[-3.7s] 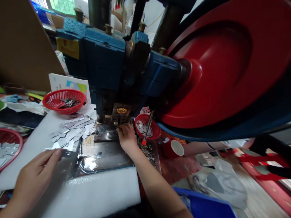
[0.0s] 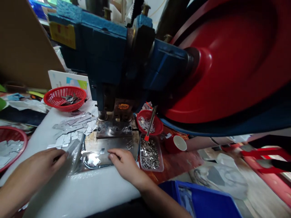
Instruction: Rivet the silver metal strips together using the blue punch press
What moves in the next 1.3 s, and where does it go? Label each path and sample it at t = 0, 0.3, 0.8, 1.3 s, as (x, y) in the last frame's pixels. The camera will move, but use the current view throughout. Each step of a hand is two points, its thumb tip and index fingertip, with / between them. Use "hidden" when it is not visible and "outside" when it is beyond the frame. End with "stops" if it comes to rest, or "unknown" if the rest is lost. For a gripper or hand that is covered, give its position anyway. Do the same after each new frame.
silver metal strip with hole: (103, 151) (106, 152) (111, 152) (111, 153)
silver metal strip: (73, 147) (104, 155) (109, 146) (109, 145)
left hand: (73, 155)/(71, 158) (99, 160)/(92, 168) (105, 152)/(104, 159) (106, 151)/(103, 159)
right hand: (111, 155)/(107, 150) (114, 147)/(110, 145) (119, 150)/(117, 144) (119, 148)/(117, 144)

